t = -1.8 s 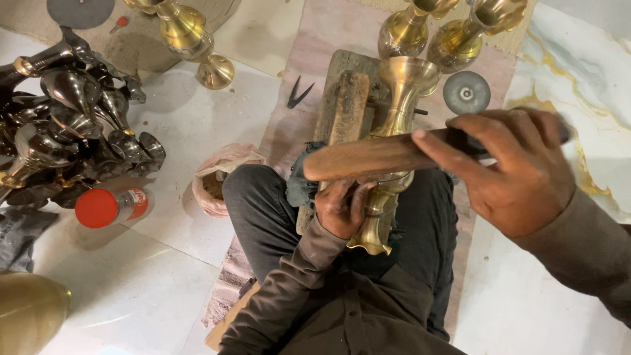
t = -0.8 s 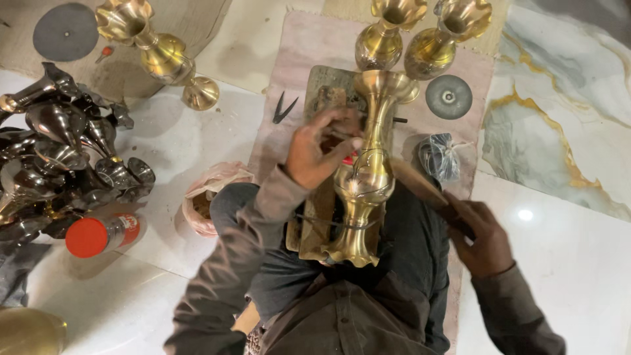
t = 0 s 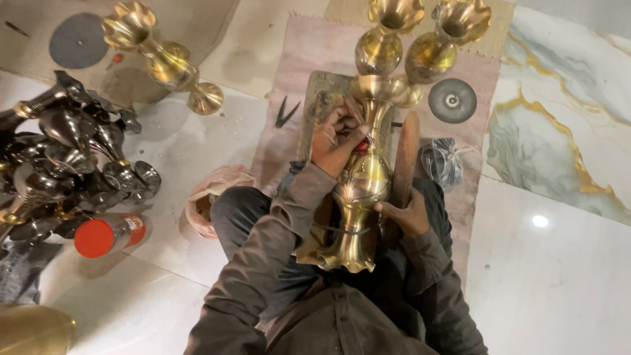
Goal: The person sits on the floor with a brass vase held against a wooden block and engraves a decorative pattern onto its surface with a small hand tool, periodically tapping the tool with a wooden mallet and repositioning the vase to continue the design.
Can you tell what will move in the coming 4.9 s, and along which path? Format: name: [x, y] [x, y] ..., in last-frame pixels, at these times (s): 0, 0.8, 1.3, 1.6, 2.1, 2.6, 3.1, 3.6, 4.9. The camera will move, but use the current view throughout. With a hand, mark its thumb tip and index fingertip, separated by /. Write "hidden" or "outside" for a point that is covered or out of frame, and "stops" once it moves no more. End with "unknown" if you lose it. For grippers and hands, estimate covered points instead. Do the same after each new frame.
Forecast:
wooden mallet stick: [405, 168] [417, 191] [404, 223] [411, 222] [416, 218] [449, 204] [459, 215] [460, 235] [464, 245]
small engraving chisel with red band: [358, 120] [368, 119] [407, 167] [407, 168] [408, 166] [408, 168] [410, 178] [410, 183] [407, 193]
left hand: [365, 128]/[360, 113] [370, 135]/[371, 112] [393, 177]/[422, 151] [395, 178]/[427, 150] [395, 177]/[422, 156] [394, 177]/[424, 152] [396, 183]/[428, 169] [394, 186]/[427, 177] [389, 192]/[419, 193]
right hand: [380, 205]/[387, 191] [406, 209]/[408, 193] [402, 259]/[415, 223] [406, 255]/[421, 222] [413, 254]/[426, 220] [433, 246]/[454, 215] [434, 251]/[459, 226] [427, 262]/[458, 237] [429, 265]/[461, 245]

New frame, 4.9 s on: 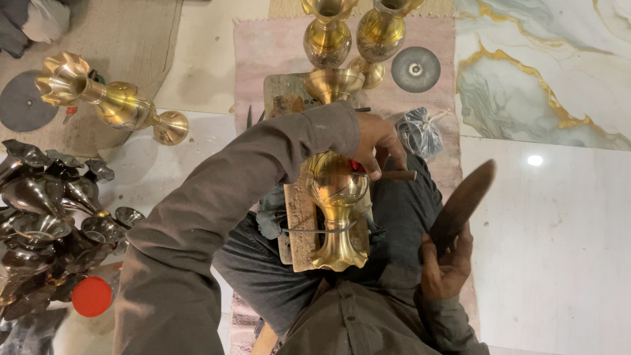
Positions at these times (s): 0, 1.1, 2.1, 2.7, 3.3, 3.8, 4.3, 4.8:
wooden mallet stick: [457, 212] [407, 205] [411, 182] [392, 175] [405, 171] [408, 168] [414, 161] [432, 135]
small engraving chisel with red band: [390, 175] [316, 286] hidden [232, 170] [269, 142] [338, 124] [347, 121] [347, 118]
small blue and white packet: hidden hidden hidden [246, 170] [244, 163] [242, 155] stops
left hand: [372, 179]/[402, 171] [328, 282]/[326, 276] [336, 287]/[335, 270] [251, 169]/[236, 170] [285, 145]/[284, 134] [340, 132]/[335, 108] [350, 134]/[348, 102] [348, 134]/[348, 102]
right hand: [429, 239]/[455, 212] [400, 243]/[411, 214] [416, 214]/[421, 181] [397, 211]/[405, 174] [416, 207]/[421, 169] [429, 200]/[423, 163] [441, 186]/[429, 151] [468, 154]/[447, 122]

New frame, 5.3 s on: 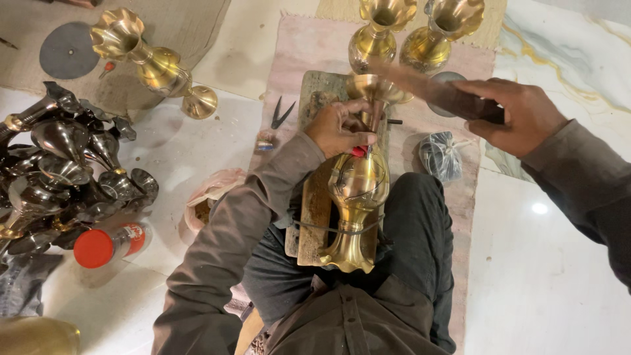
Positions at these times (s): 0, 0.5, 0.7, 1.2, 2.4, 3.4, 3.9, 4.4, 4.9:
wooden mallet stick: [442, 94] [434, 83] [431, 82] [422, 94] [416, 86] [414, 98] [414, 80] [410, 83] [405, 83]
small engraving chisel with red band: [375, 123] [371, 127] [371, 125] [364, 126] [360, 129] [359, 134] [359, 138] [358, 138] [360, 143]
left hand: [373, 139]/[369, 103] [372, 142]/[371, 109] [371, 142]/[369, 113] [370, 143]/[365, 119] [366, 144]/[353, 116] [366, 146]/[348, 121] [364, 150]/[355, 128] [364, 151]/[356, 131] [366, 156]/[357, 135]
right hand: [472, 128]/[453, 86] [465, 117]/[446, 73] [463, 117]/[442, 74] [468, 109]/[440, 74] [468, 104]/[433, 72] [470, 102]/[430, 74] [467, 101]/[438, 63] [469, 105]/[433, 74] [467, 107]/[436, 71]

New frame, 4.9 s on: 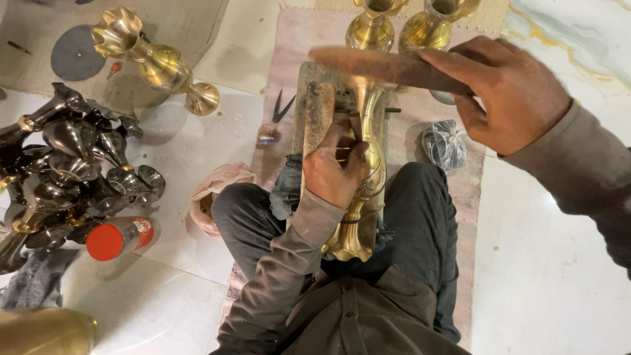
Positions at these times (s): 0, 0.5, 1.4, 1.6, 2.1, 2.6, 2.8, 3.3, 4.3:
wooden mallet stick: [399, 69] [400, 78] [410, 89] [414, 89] [468, 112] [443, 142] [430, 180] [426, 193] [472, 167]
small engraving chisel with red band: [357, 132] [356, 133] [358, 138] [359, 141] [360, 144] [332, 123] [369, 120] [392, 134] [396, 142]
left hand: [363, 146]/[354, 124] [363, 148]/[353, 124] [365, 152]/[353, 128] [366, 153]/[355, 129] [365, 156]/[353, 134] [344, 128]/[338, 111] [363, 130]/[369, 99] [383, 147]/[411, 118] [385, 151]/[413, 131]
right hand: [464, 91]/[430, 55] [460, 99]/[419, 68] [458, 116]/[423, 79] [463, 120]/[428, 84] [472, 132]/[439, 101] [480, 173]/[464, 138] [441, 215]/[442, 178] [437, 228]/[445, 194] [467, 199]/[487, 164]

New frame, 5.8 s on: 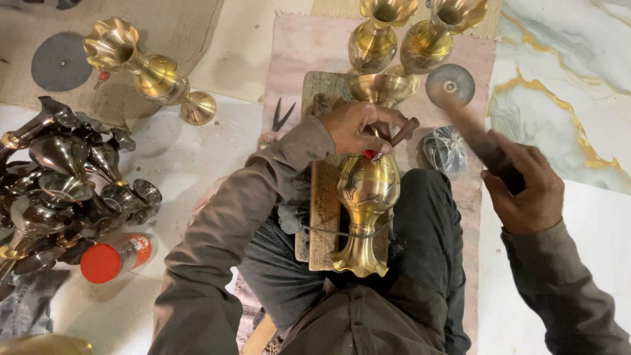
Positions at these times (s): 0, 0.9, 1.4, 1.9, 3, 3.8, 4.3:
wooden mallet stick: [480, 143] [463, 99] [453, 76] [431, 97] [398, 77] [384, 72] [419, 85]
small engraving chisel with red band: [396, 139] [386, 130] [379, 130] [374, 129] [358, 132] [354, 135] [346, 123]
left hand: [388, 153]/[408, 126] [382, 146]/[391, 116] [377, 142]/[376, 110] [374, 143]/[372, 115] [364, 144]/[352, 120] [363, 148]/[350, 127] [360, 136]/[347, 112]
right hand: [488, 173]/[500, 135] [489, 140]/[488, 97] [481, 124]/[468, 82] [477, 112]/[453, 77] [458, 80]/[415, 56] [452, 87]/[407, 60] [472, 111]/[446, 78]

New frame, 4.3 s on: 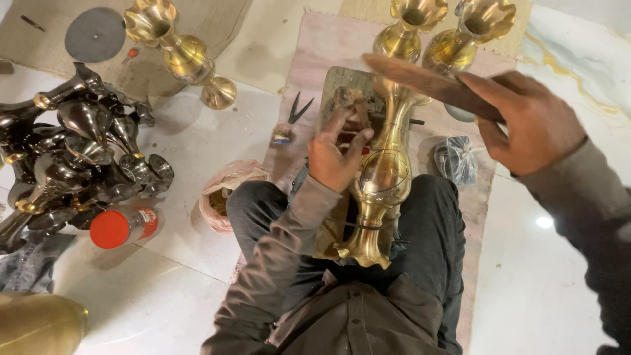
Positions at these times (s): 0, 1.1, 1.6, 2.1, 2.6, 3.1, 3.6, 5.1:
wooden mallet stick: [439, 89] [455, 197] [471, 188] [482, 190] [511, 180] [466, 169] [469, 161] [443, 81]
small engraving chisel with red band: [363, 120] [410, 163] [410, 167] [409, 165] [407, 162] [405, 161] [404, 158] [380, 136]
left hand: [375, 134]/[365, 110] [395, 169]/[425, 149] [395, 170]/[423, 156] [392, 170]/[420, 157] [392, 170]/[420, 149] [390, 165]/[418, 150] [389, 165]/[416, 143] [382, 151]/[378, 125]
right hand: [488, 120]/[466, 84] [474, 230]/[478, 195] [491, 222]/[504, 189] [497, 219]/[513, 190] [497, 208]/[523, 180] [500, 200]/[504, 167] [505, 188]/[511, 152] [485, 115]/[457, 77]

